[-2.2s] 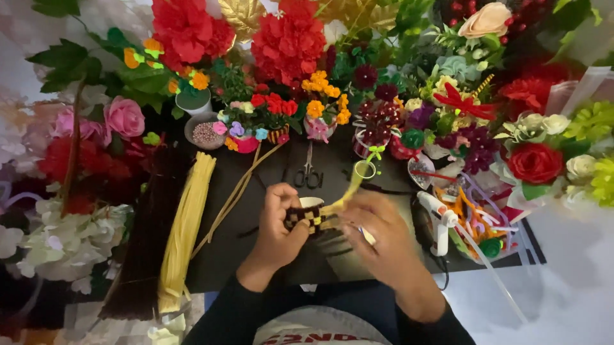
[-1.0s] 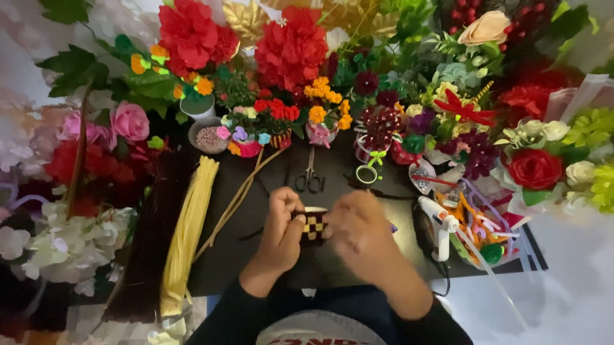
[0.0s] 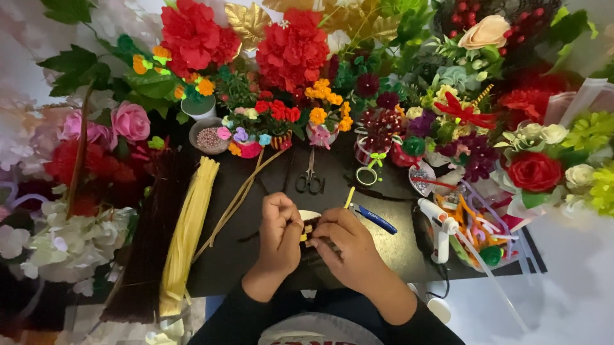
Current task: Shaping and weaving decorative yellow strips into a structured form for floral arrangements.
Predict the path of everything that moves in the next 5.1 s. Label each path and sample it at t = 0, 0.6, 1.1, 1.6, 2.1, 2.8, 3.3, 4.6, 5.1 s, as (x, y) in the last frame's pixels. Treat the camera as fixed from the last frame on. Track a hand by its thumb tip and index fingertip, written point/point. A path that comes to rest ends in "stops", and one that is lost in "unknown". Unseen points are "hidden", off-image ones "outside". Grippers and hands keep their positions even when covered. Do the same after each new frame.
woven yellow and brown pipe cleaner piece: (308, 228) (303, 225) (312, 233) (306, 217) (314, 222) (315, 227) (237, 193) (255, 204) (300, 223)
dark brown pipe cleaner: (286, 175) (286, 175) (286, 175) (286, 175) (286, 175) (286, 175) (286, 175) (277, 212) (318, 201)
curved dark brown pipe cleaner: (248, 238) (248, 238) (248, 238) (248, 238) (248, 238) (248, 238) (248, 238) (276, 180) (260, 196)
tan pipe cleaner: (233, 204) (233, 204) (233, 204) (233, 204) (233, 204) (233, 204) (233, 204) (273, 188) (239, 225)
tan pipe cleaner: (242, 197) (242, 197) (242, 197) (242, 197) (242, 197) (242, 197) (242, 197) (287, 183) (270, 211)
left hand: (295, 220)/(293, 208) (290, 218)/(289, 211) (323, 240)/(322, 227) (310, 224)/(302, 214) (319, 232)/(311, 218) (320, 236)/(315, 215) (232, 201)/(224, 192) (257, 215)/(238, 192) (305, 228)/(307, 220)
right hand: (312, 238)/(314, 235) (316, 237)/(309, 228) (330, 236)/(331, 237) (334, 251)/(332, 252) (326, 230)/(326, 221) (326, 233)/(326, 223) (284, 267)/(277, 272) (278, 221)/(282, 223) (307, 216)/(315, 221)

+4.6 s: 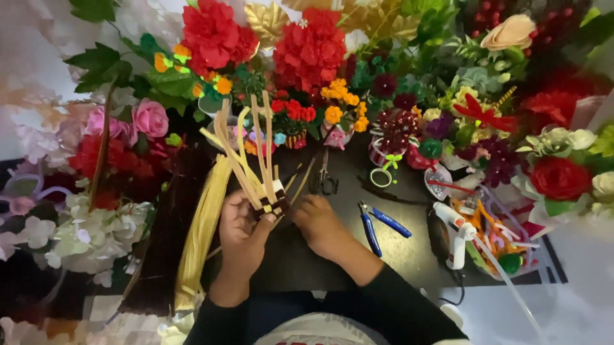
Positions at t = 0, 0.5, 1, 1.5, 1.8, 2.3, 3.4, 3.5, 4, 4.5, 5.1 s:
woven yellow and brown pipe cleaner piece: (271, 202) (315, 222) (326, 227) (332, 231) (336, 238) (313, 222) (298, 208) (311, 213) (335, 217) (334, 223) (333, 228)
dark brown pipe cleaner: (293, 211) (336, 202) (344, 206) (354, 212) (358, 213) (443, 181) (391, 162) (384, 188) (391, 217) (385, 215) (385, 220)
curved dark brown pipe cleaner: (291, 179) (277, 196) stops
tan pipe cleaner: (288, 187) (255, 230) stops
tan pipe cleaner: (302, 182) (286, 210) stops
left hand: (272, 213)/(254, 190) (320, 228)/(322, 220) (319, 219)/(314, 212) (324, 219)/(333, 214) (333, 238)/(336, 231) (314, 230)/(318, 229) (298, 211)/(299, 198) (311, 214)/(314, 202) (327, 215)/(332, 205) (338, 231)/(338, 209) (339, 234)/(341, 222)
right hand: (291, 220)/(295, 222) (321, 216)/(330, 222) (328, 214)/(326, 207) (333, 223)/(331, 215) (338, 224)/(333, 208) (416, 181)/(423, 171) (377, 170)/(374, 168) (381, 203)/(371, 204) (352, 227)/(352, 215) (346, 231)/(350, 221) (342, 235)/(351, 231)

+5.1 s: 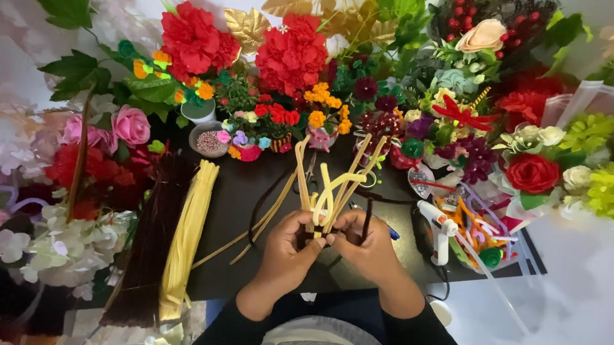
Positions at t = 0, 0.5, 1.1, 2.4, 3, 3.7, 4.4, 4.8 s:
woven yellow and brown pipe cleaner piece: (319, 231) (327, 244) (331, 234) (322, 231) (322, 239) (313, 246) (304, 219) (326, 230)
dark brown pipe cleaner: (366, 220) (357, 219) (346, 217) hidden hidden hidden (343, 251) (330, 261)
left hand: (325, 236)/(327, 224) (328, 247)/(336, 238) (326, 240)/(341, 236) (319, 236)/(306, 206) (328, 241)/(306, 207) (315, 246)/(295, 224) (288, 214)/(287, 195) (318, 224)/(322, 206)
right hand: (329, 237)/(337, 233) (344, 232)/(339, 230) (354, 234)/(349, 215) (349, 245)/(331, 237) (349, 232)/(341, 224) (321, 242)/(320, 241) (348, 200)/(350, 184) (340, 225)/(334, 216)

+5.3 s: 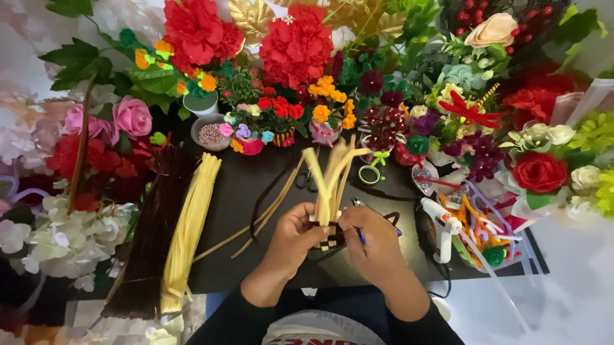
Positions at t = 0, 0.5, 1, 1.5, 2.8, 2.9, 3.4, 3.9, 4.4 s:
woven yellow and brown pipe cleaner piece: (325, 231) (324, 228) (328, 235) (321, 232) (308, 223) (309, 223) (288, 208) (291, 209) (295, 214)
blue-handled wire cutters: (363, 230) (363, 230) (363, 230) (363, 230) (363, 230) (363, 230) (365, 216) (376, 221) (332, 234)
dark brown pipe cleaner: (337, 258) (341, 260) (353, 249) (364, 237) (347, 208) (347, 209) (330, 198) (332, 191) (337, 194)
left hand: (329, 228)/(329, 216) (329, 229)/(319, 231) (318, 230)/(315, 215) (329, 233)/(314, 194) (312, 219)/(289, 192) (313, 220)/(289, 193) (295, 209)/(260, 187) (302, 207)/(264, 189) (307, 213)/(275, 193)
right hand: (348, 223)/(343, 226) (346, 228)/(342, 228) (345, 233)/(340, 226) (340, 234)/(336, 216) (326, 234)/(325, 228) (325, 234)/(325, 230) (360, 231)/(375, 207) (387, 225)/(367, 207) (330, 252)/(327, 225)

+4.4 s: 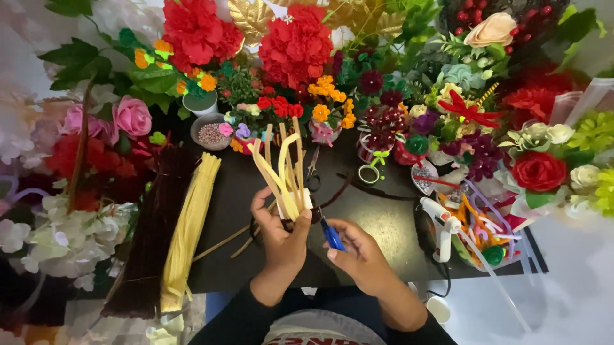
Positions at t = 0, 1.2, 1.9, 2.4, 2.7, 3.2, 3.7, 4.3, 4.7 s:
woven yellow and brown pipe cleaner piece: (295, 214) (302, 219) (318, 224) (331, 231) (330, 237) (340, 244) (336, 230) stops
blue-handled wire cutters: (331, 234) (377, 207) stops
dark brown pipe cleaner: (337, 194) (386, 182) stops
left hand: (306, 213)/(274, 192) (312, 221)/(284, 201) (325, 233)/(304, 207) (333, 234)/(330, 222) (334, 227)/(333, 223) (339, 246)/(343, 230) (337, 234)/(326, 209) (334, 233)/(326, 231) (334, 237)/(333, 204)
right hand: (329, 252)/(327, 225) (334, 225)/(332, 220) (339, 223)/(334, 230) (328, 227)/(335, 230) (337, 224)/(339, 228) (343, 226)/(352, 234) (347, 231)/(349, 220) (342, 233)/(341, 228) (343, 233)/(340, 221)

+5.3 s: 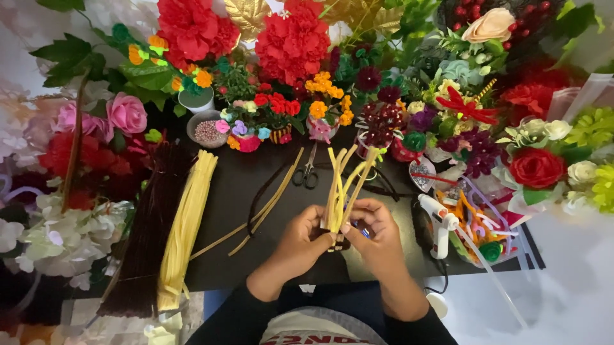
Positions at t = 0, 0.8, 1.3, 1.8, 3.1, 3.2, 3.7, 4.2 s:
woven yellow and brown pipe cleaner piece: (334, 235) (279, 217) (282, 218) (293, 218) (314, 223) (314, 224) (314, 227) (319, 229)
left hand: (336, 236)/(338, 221) (280, 214)/(278, 204) (285, 216)/(281, 204) (304, 217)/(300, 202) (318, 233)/(314, 216) (321, 233)/(318, 219) (304, 220)/(304, 220) (318, 229)/(317, 223)
right hand: (341, 229)/(353, 205) (358, 183)/(352, 177) (329, 170)/(330, 160) (330, 216)/(320, 203) (318, 223)/(312, 213) (318, 220)/(316, 219) (329, 225)/(315, 224) (327, 228)/(336, 220)

